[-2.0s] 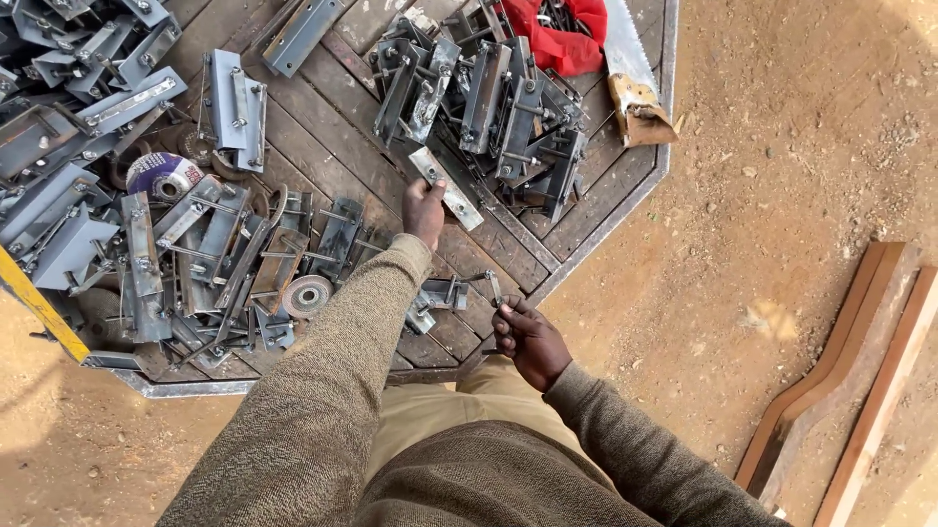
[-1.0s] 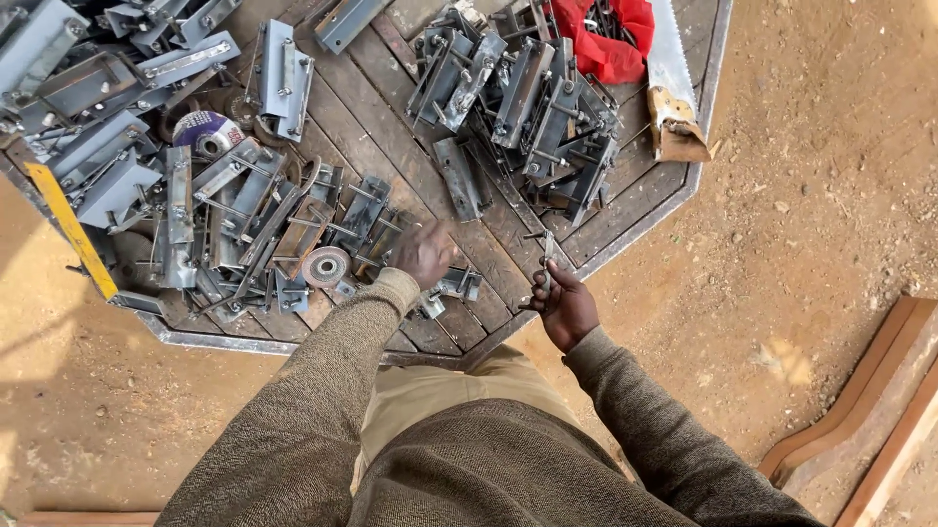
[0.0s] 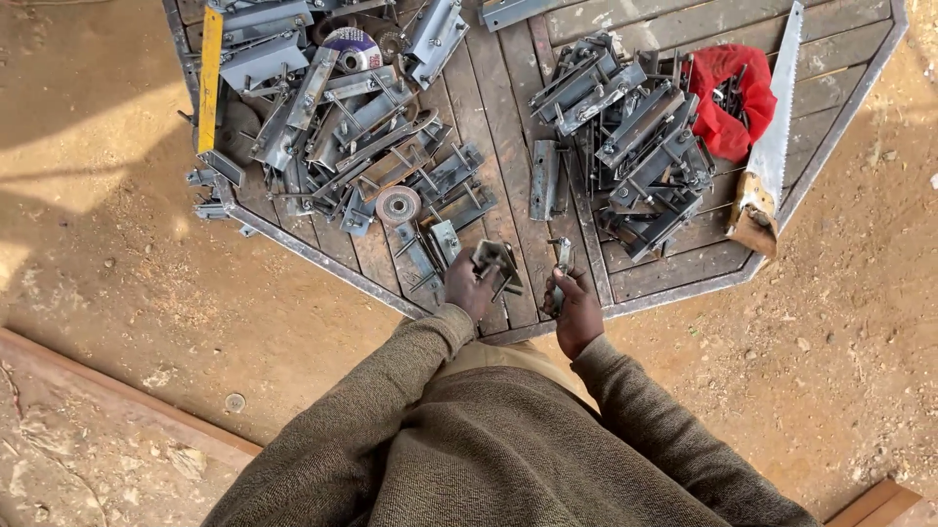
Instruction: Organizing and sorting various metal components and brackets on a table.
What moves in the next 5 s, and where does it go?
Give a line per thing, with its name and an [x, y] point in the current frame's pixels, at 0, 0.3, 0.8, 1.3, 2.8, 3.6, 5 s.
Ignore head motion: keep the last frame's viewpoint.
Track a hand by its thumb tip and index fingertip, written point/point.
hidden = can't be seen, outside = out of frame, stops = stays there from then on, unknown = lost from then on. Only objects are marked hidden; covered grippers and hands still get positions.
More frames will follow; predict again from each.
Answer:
narrow metal plate with two bolts: [560, 269] [547, 261] [550, 261] [592, 262] [544, 280] [477, 224] [451, 253]
dark angle bracket with long bolts: [495, 265] [502, 264] [516, 259] [561, 217] [554, 220] stops
grey steel angle bracket: [418, 256] [418, 256] [418, 256] [418, 256] [403, 243] [440, 223] [420, 250]
left hand: [489, 256]/[491, 259] [478, 245]/[468, 257] [496, 255]/[492, 251] [554, 222]/[545, 210] [420, 262]/[413, 261] [413, 205]/[423, 201] [405, 219]/[425, 217]
right hand: [554, 273]/[557, 270] [535, 268]/[545, 261] [540, 273]/[548, 261] [594, 261]/[599, 265] [546, 273]/[543, 269] [485, 234]/[476, 217] [453, 261]/[451, 244]

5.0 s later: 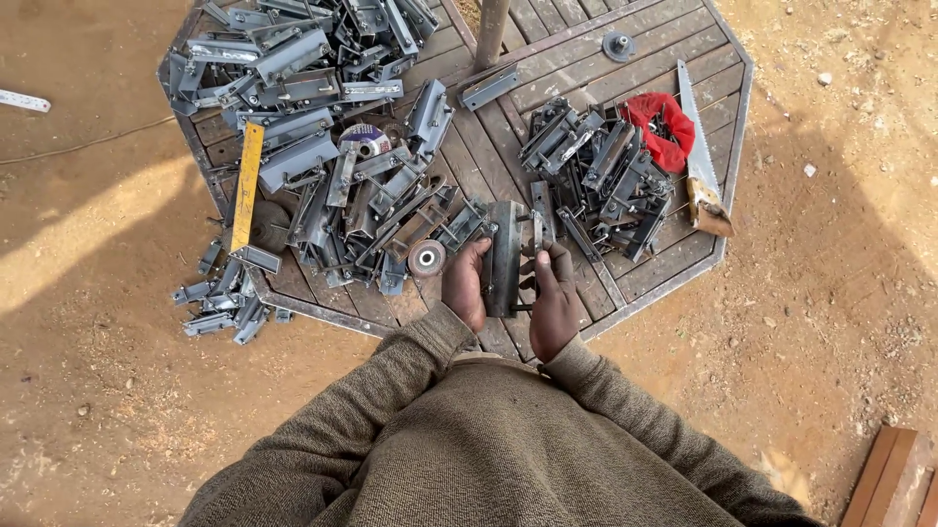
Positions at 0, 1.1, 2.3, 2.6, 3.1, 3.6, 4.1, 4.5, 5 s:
narrow metal plate with two bolts: [538, 249] [580, 235] [601, 246] [594, 239] [577, 242] [580, 238] [588, 225] [587, 225] [580, 234]
grey steel angle bracket: [503, 259] [544, 241] [566, 246] [559, 241] [547, 249] [545, 255] [549, 233] [549, 233] [550, 246]
left hand: [487, 236]/[498, 234] [529, 216]/[539, 223] [574, 220]/[563, 263] [582, 220]/[565, 255] [557, 219]/[538, 258] [549, 215]/[540, 256] [559, 190]/[553, 225] [548, 192]/[550, 219] [554, 200]/[559, 225]
right hand: [543, 253]/[534, 243] [600, 221]/[555, 239] [597, 226]/[581, 257] [588, 219]/[573, 246] [572, 220]/[562, 255] [596, 216]/[574, 255] [594, 201]/[567, 222] [602, 180]/[545, 219] [594, 219]/[547, 247]

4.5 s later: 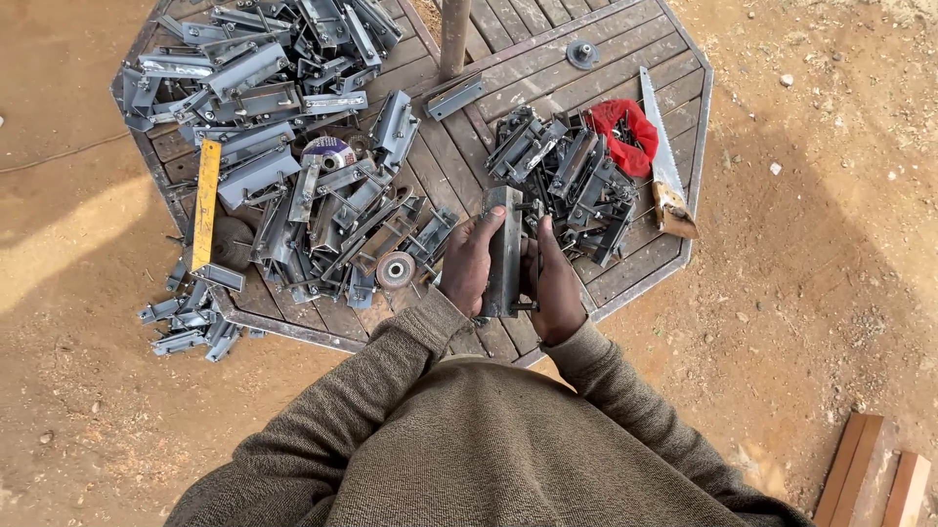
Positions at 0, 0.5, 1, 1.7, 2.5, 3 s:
narrow metal plate with two bolts: [536, 244] [537, 251] [528, 267] [525, 282] [507, 299] [497, 304]
grey steel angle bracket: [503, 252] [506, 264] [501, 261] [503, 274] [489, 285] [480, 289]
left hand: [501, 210]/[506, 236] [507, 219]/[514, 242] [514, 213]/[517, 248] [520, 243]/[498, 279] [504, 250]/[497, 286] [488, 248]/[491, 280]
right hand: [548, 200]/[497, 239] [549, 236]/[506, 264] [557, 227]/[506, 232] [560, 238]/[501, 247] [506, 264]/[516, 265] [487, 278]/[509, 267]

